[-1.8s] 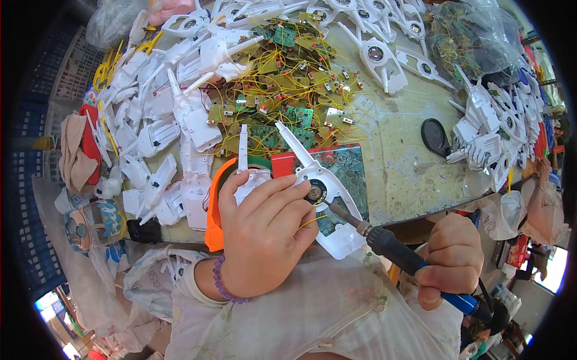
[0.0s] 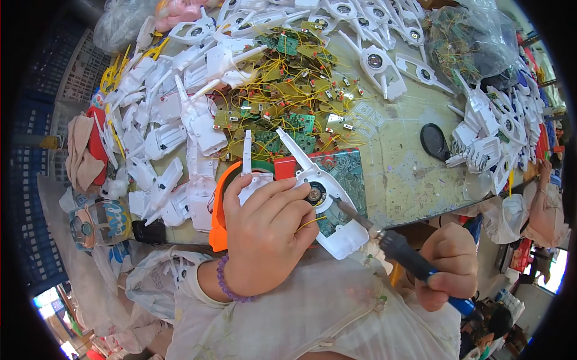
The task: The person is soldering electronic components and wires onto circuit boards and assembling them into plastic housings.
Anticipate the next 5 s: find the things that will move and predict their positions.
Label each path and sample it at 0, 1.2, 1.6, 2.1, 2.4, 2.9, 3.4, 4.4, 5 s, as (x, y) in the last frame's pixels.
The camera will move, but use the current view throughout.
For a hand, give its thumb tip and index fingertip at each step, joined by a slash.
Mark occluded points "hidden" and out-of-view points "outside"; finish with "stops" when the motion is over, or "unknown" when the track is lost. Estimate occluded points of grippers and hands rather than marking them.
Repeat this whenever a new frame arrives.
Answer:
blue and black soldering iron: (408, 256) (434, 239) (422, 245) (409, 248) (405, 249) (404, 253) (406, 251) (513, 221) (487, 168)
white front housing with speaker: (323, 200) (323, 200) (323, 200) (323, 200) (323, 200) (323, 200) (323, 200) (323, 200) (270, 195)
left hand: (306, 216)/(302, 211) (308, 230)/(308, 224) (308, 213)/(306, 212) (304, 214)/(306, 214) (303, 214)/(305, 214) (305, 214)/(307, 213) (307, 213)/(307, 213) (329, 236)/(327, 228) (275, 236)/(255, 214)
right hand: (417, 308)/(433, 281) (457, 271)/(455, 249) (441, 281)/(440, 259) (421, 288)/(423, 262) (417, 291)/(423, 265) (399, 284)/(414, 272) (402, 280)/(419, 265) (512, 239)/(526, 239) (501, 166)/(494, 173)

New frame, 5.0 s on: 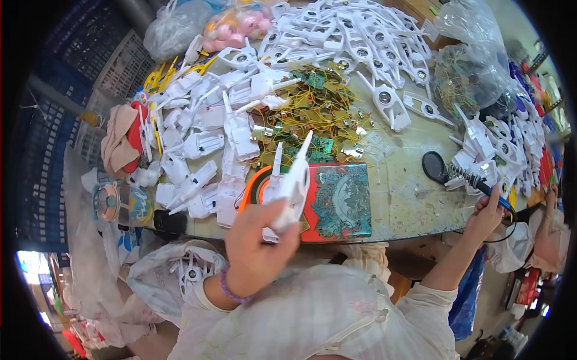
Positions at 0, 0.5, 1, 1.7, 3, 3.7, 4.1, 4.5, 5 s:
white front housing with speaker: (293, 191) (277, 198) (275, 189) (251, 226) hidden hidden hidden hidden hidden
white back housing with antenna: (274, 191) (295, 190) (291, 179) (244, 213) hidden hidden hidden hidden hidden
white back housing with antenna: (210, 117) (210, 117) (210, 117) (210, 117) (210, 117) (213, 115) (207, 112) (193, 147) (312, 193)
white front housing with speaker: (389, 104) (389, 104) (389, 104) (389, 104) (389, 104) (389, 104) (389, 104) (389, 104) (389, 123)
left hand: (292, 226)/(280, 199) (275, 238)/(258, 211) (266, 228)/(286, 229) (259, 270)/(262, 248) (211, 214)/(196, 206) (213, 127)/(210, 103) (211, 126)/(207, 99) (211, 174)/(169, 141) (308, 244)/(343, 232)
right hand: (498, 186)/(492, 193) (435, 219)/(446, 217) (294, 145)/(289, 129) (265, 184)/(252, 150) (392, 213)/(393, 209) (379, 226)/(382, 219) (383, 226)/(385, 219) (391, 156)/(390, 141) (391, 131)/(392, 116)

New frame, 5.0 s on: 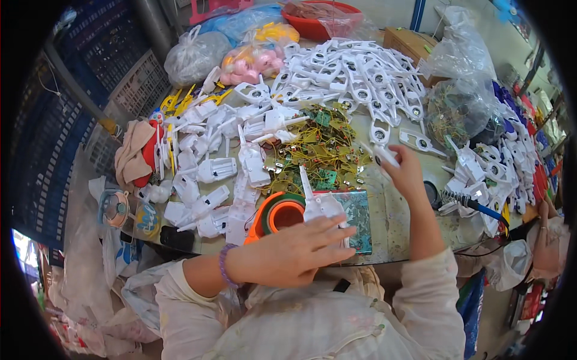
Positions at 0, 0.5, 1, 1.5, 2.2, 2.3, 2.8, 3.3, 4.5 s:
white back housing with antenna: (323, 212) (329, 229) (329, 229) (329, 229) (329, 229) (329, 229) (329, 229) (329, 229) (319, 213)
white front housing with speaker: (387, 157) (382, 216) (381, 214) (386, 214) stops
small circuit board with yellow wires: hidden hidden (277, 161) (313, 174) (335, 219) (339, 221) (345, 202) (349, 216) (354, 221)
left hand: (315, 263)/(348, 249) (269, 167)/(276, 159) (268, 166)/(270, 159) (299, 192)/(284, 162) (316, 205)/(316, 194) (314, 195)/(316, 190) (319, 215)/(318, 203) (331, 236)/(343, 224) (326, 249)/(339, 238)
right hand: (388, 165)/(389, 152) (378, 232)/(387, 213) (377, 225)/(383, 210) (351, 207)/(351, 188) (346, 234)/(347, 200) (354, 230)/(347, 199) (362, 203)/(354, 176) (357, 216)/(350, 193) (362, 224)/(360, 208)

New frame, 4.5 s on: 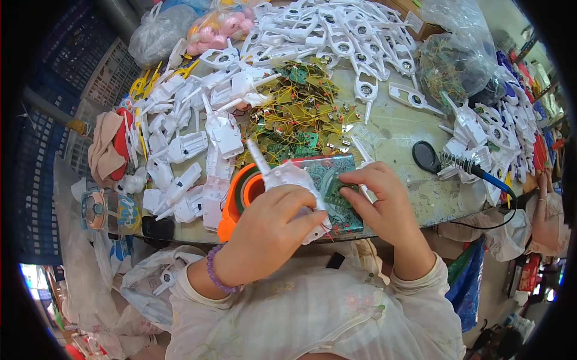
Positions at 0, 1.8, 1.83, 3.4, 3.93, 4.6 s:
blue and black soldering iron: (482, 173) (482, 173) (482, 173) (437, 251) (387, 251) (375, 241)
white back housing with antenna: (293, 187) (261, 188) (262, 188) (256, 192) (261, 194) (263, 192)
small circuit board with yellow wires: (339, 191) (318, 193) stops
left hand: (307, 228)/(321, 214) (302, 215)/(304, 210) (302, 216)/(303, 211) (298, 222)/(297, 214) (299, 220)/(300, 213) (300, 223)/(303, 212)
right hand: (348, 195)/(345, 175) (327, 196)/(326, 174) (327, 197)/(327, 175) (466, 300)/(465, 277) (421, 299)/(420, 278) (407, 289)/(407, 267)

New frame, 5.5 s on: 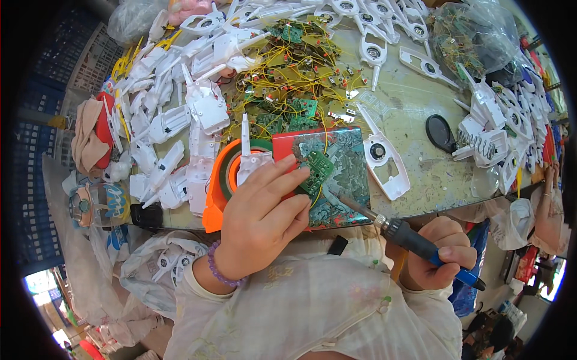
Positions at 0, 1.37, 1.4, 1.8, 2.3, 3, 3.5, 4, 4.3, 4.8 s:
blue and black soldering iron: (413, 241) (395, 241) (395, 241) (393, 243) (389, 248) (415, 240) (427, 237) (423, 234) (415, 235) (409, 237)
left hand: (300, 205)/(301, 197) (300, 209)/(300, 198) (300, 209)/(299, 198) (301, 209)/(300, 200) (301, 208)/(300, 197) (293, 203)/(298, 191) (270, 222)/(282, 211) (290, 216)/(291, 204) (297, 199)/(298, 193) (309, 206)/(307, 197)
right hand: (451, 277)/(442, 255) (429, 280)/(423, 255) (429, 281)/(423, 255) (426, 282)/(420, 258) (422, 293)/(418, 268) (448, 279)/(440, 256) (459, 273)/(453, 247) (456, 266)/(446, 247) (448, 267)/(439, 247) (441, 273)/(437, 246)

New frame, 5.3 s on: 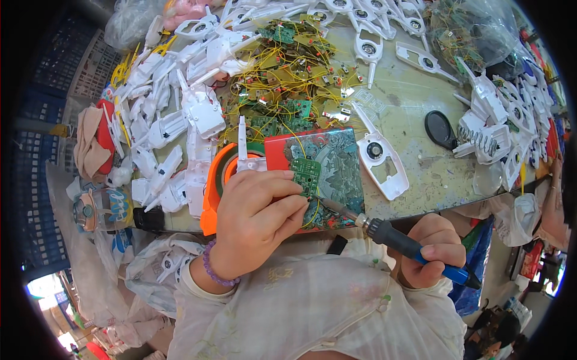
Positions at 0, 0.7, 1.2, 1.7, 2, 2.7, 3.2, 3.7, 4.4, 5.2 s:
blue and black soldering iron: (396, 239) (394, 235) (393, 240) (405, 242) (508, 207) (506, 160) stops
white back housing with antenna: (252, 166) (252, 166) (252, 166) (252, 166) (252, 166) (252, 166) (246, 206) (238, 199) (247, 185) (250, 184)
small circuit board with yellow wires: (305, 176) (306, 177) (306, 177) (307, 178) (300, 175) (306, 173) (269, 175) (261, 199) (261, 210) (261, 221)
left hand: (300, 208)/(298, 201) (299, 209)/(299, 202) (298, 209)/(298, 200) (299, 209)/(297, 202) (290, 204)/(293, 199) (324, 185)/(300, 145) (269, 186)/(264, 150) (263, 216)/(253, 173) (251, 216)/(248, 183) (258, 199)/(257, 189)
right hand: (428, 275)/(426, 249) (429, 263)/(426, 243) (431, 271)/(425, 248) (441, 273)/(435, 250) (513, 235)/(518, 227) (481, 167)/(485, 166) (298, 244)/(271, 240) (324, 184)/(324, 169) (247, 231)/(230, 217) (395, 163)/(400, 154)

